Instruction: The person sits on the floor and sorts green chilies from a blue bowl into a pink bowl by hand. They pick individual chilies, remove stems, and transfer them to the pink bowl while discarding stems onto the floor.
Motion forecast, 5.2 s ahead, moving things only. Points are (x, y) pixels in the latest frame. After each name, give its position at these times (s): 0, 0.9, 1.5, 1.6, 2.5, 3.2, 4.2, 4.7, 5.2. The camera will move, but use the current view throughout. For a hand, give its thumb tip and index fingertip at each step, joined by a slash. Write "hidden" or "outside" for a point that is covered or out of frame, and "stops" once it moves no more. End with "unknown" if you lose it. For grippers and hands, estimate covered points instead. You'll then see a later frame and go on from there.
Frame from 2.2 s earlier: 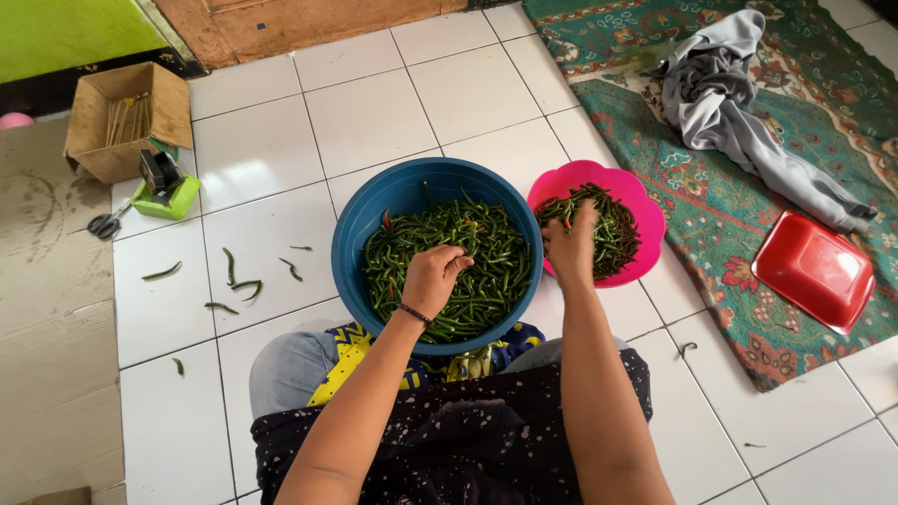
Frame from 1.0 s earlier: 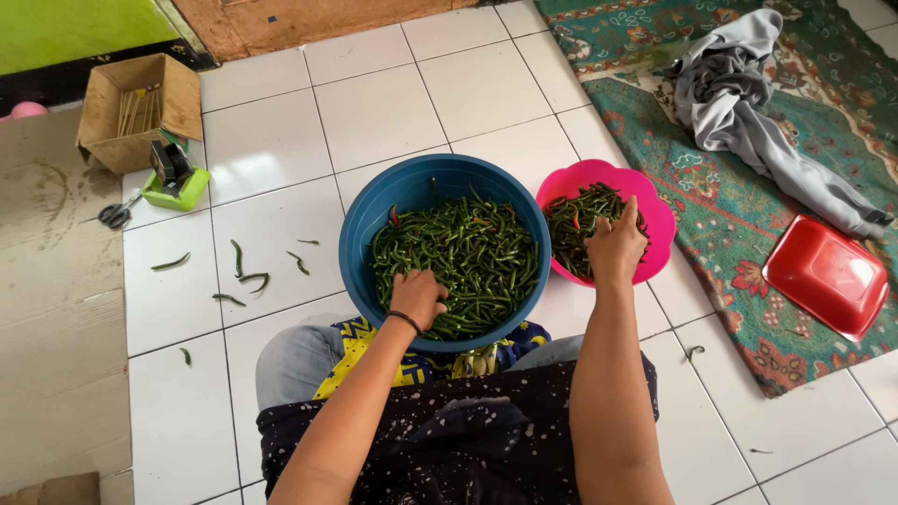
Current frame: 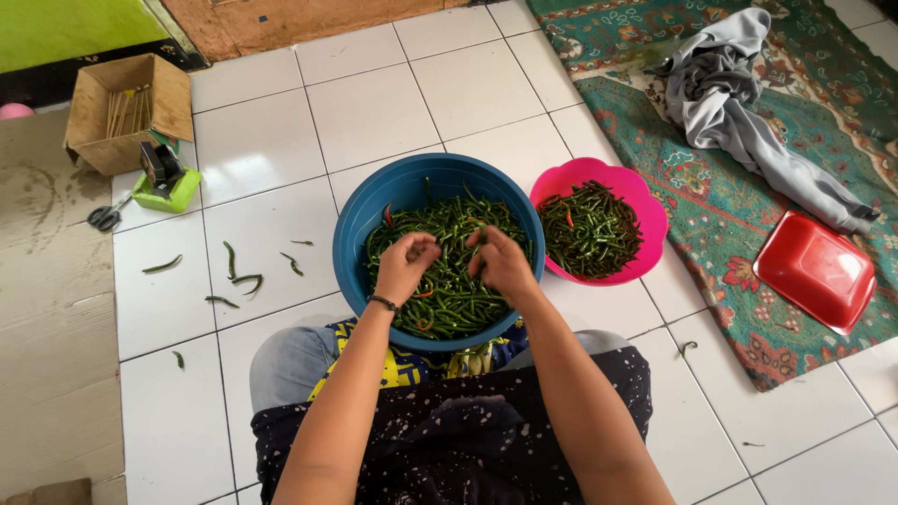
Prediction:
green chili: hidden hidden (456, 252) (457, 253) (484, 237) hidden hidden hidden hidden
green chili: hidden hidden hidden hidden hidden hidden hidden (445, 241) (480, 240)
left hand: (439, 252)/(436, 244) (437, 290)/(435, 291) (450, 251)/(448, 249) (448, 260)/(446, 258) (449, 281)/(447, 278) (446, 235)/(448, 236) (412, 261)/(417, 259) (445, 247)/(446, 243) (434, 249)/(434, 247)
right hand: (483, 249)/(470, 244) (577, 217)/(585, 184) (456, 257)/(456, 259) (464, 252)/(460, 250) (488, 236)/(477, 236) (458, 258)/(453, 255) (585, 219)/(595, 183) (479, 239)/(476, 227) (471, 240)/(469, 240)

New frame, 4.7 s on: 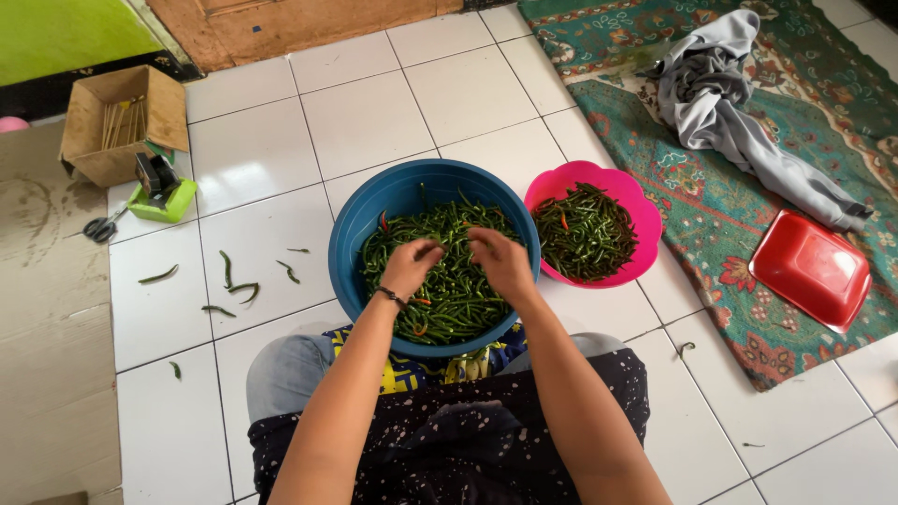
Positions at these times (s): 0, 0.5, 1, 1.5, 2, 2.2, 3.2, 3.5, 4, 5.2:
green chili: (441, 247) (474, 245) (529, 212) hidden hidden hidden hidden hidden hidden hidden
green chili: hidden hidden hidden (448, 253) (480, 236) (493, 233) hidden hidden hidden hidden
green chili: hidden hidden hidden hidden hidden hidden hidden (433, 257) (455, 252) hidden
left hand: (440, 253)/(441, 248) (429, 254)/(429, 253) (424, 274)/(425, 271) (445, 257)/(450, 250) (439, 281)/(437, 279) (440, 298)/(436, 296) (437, 258)/(433, 261) (442, 257)/(437, 254) (457, 263)/(454, 262) (466, 260)/(465, 255)
right hand: (473, 244)/(470, 232) (466, 245)/(464, 245) (526, 218)/(528, 207) (467, 260)/(467, 236) (484, 243)/(477, 239) (496, 239)/(484, 229) (587, 213)/(586, 194) (573, 213)/(587, 188) (462, 255)/(461, 248) (563, 201)/(595, 186)

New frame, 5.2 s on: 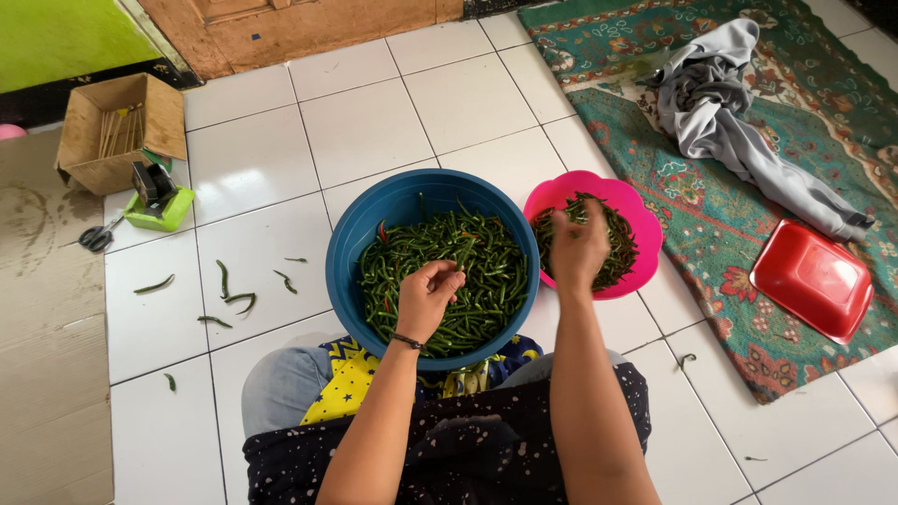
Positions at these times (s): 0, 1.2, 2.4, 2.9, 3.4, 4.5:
left hand: (462, 273)/(460, 267) (448, 321)/(447, 320) (457, 316)/(455, 306) (448, 316)/(446, 306) (445, 284)/(448, 277) (442, 267)/(448, 260)
right hand: (559, 213)/(590, 198) (492, 247)/(493, 238) (475, 257)/(460, 255) (563, 230)/(556, 213) (480, 261)/(475, 247) (458, 263)/(450, 276)

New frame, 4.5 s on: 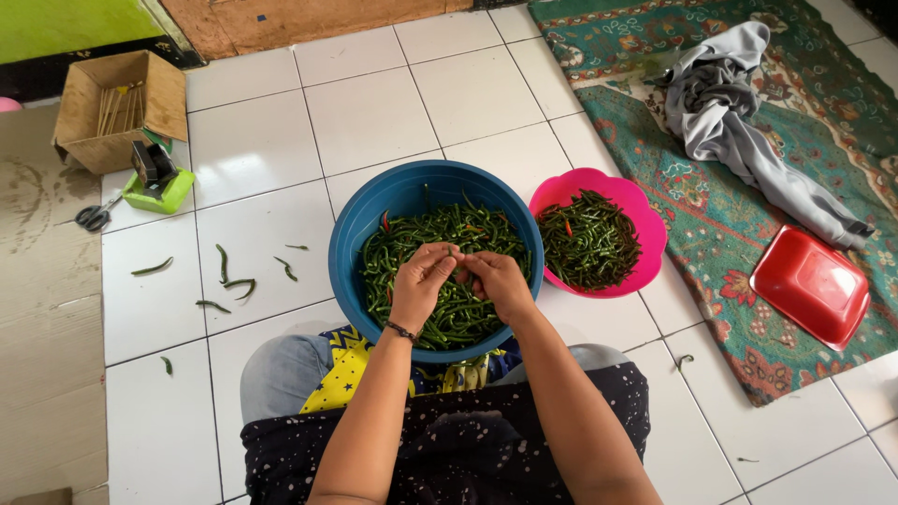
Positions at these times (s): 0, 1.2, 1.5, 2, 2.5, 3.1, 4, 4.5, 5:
green chili: hidden (452, 267) (454, 264) (451, 262) (519, 223) hidden hidden hidden hidden
green chili: hidden hidden hidden hidden hidden (418, 263) (449, 261) (478, 239) hidden
left hand: (451, 262)/(457, 255) (438, 270)/(439, 264) (440, 259)/(445, 251) (452, 262)/(455, 257) (422, 261)/(416, 248) (420, 262)/(418, 256) (452, 270)/(462, 261) (443, 256)/(450, 255) (461, 265)/(459, 265)
right hand: (466, 258)/(458, 271) (476, 268)/(473, 264) (470, 267)/(467, 266) (460, 278)/(450, 272) (531, 231)/(525, 215) (510, 236)/(508, 222) (452, 273)/(449, 281) (473, 241)/(468, 243) (541, 221)/(549, 207)

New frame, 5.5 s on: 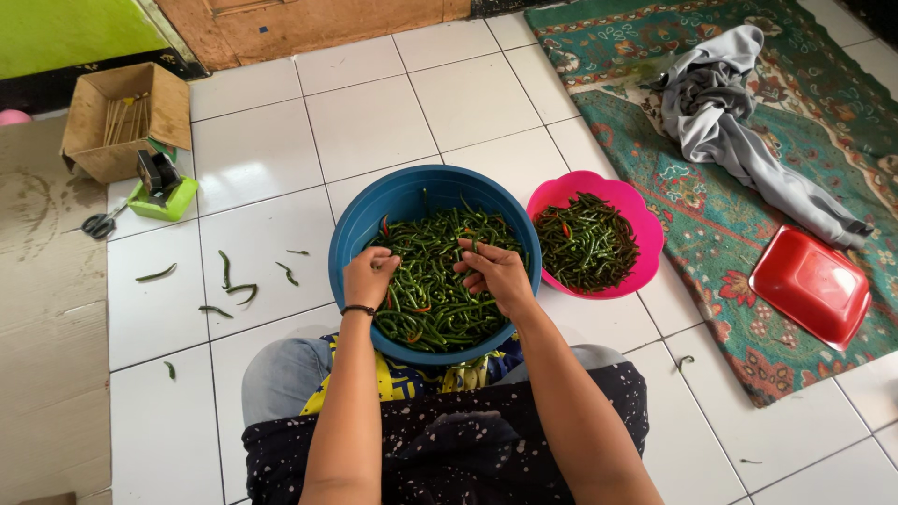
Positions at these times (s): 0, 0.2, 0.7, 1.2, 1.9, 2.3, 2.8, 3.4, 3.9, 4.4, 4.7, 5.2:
green chili: hidden hidden hidden (423, 251) (449, 259) (473, 241) (531, 223) hidden hidden hidden hidden hidden
left hand: (399, 258)/(391, 252) (405, 275)/(400, 265) (412, 289)/(422, 289) (426, 255)/(428, 254) (449, 258)/(446, 257) (417, 266)/(411, 259) (406, 287)/(405, 282) (424, 259)/(429, 257) (421, 250)/(422, 241) (388, 279)/(391, 276) (390, 271)/(389, 264) (407, 251)/(411, 244)
right hand: (469, 252)/(463, 242) (474, 254)/(462, 241) (491, 253)/(478, 256) (602, 233)/(635, 208) (448, 273)/(444, 270) (476, 254)/(465, 246) (538, 232)/(528, 221) (557, 218)/(574, 181) (462, 274)/(452, 272) (471, 262)/(465, 263) (493, 251)/(486, 244) (590, 219)/(600, 202)

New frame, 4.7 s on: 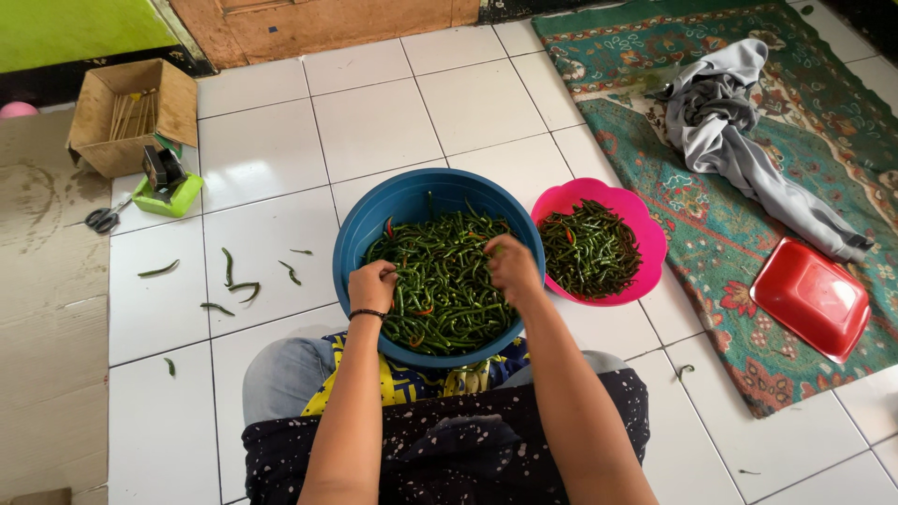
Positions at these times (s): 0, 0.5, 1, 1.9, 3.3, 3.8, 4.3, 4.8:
green chili: hidden (418, 251) (461, 255) hidden hidden hidden hidden hidden
green chili: hidden hidden hidden hidden hidden (404, 262) (451, 246) (493, 247)
left hand: (394, 273)/(393, 266) (412, 253)/(416, 247) (453, 248)/(458, 245) (415, 266)/(414, 260) (406, 294)/(392, 294) (409, 265)/(409, 266) (450, 245)/(453, 239) (412, 290)/(411, 280)
right hand: (496, 255)/(489, 248) (593, 226)/(602, 209) (465, 268)/(451, 263) (598, 236)/(616, 209) (492, 248)/(476, 247) (584, 238)/(605, 207) (455, 267)/(447, 253) (498, 244)/(487, 246)

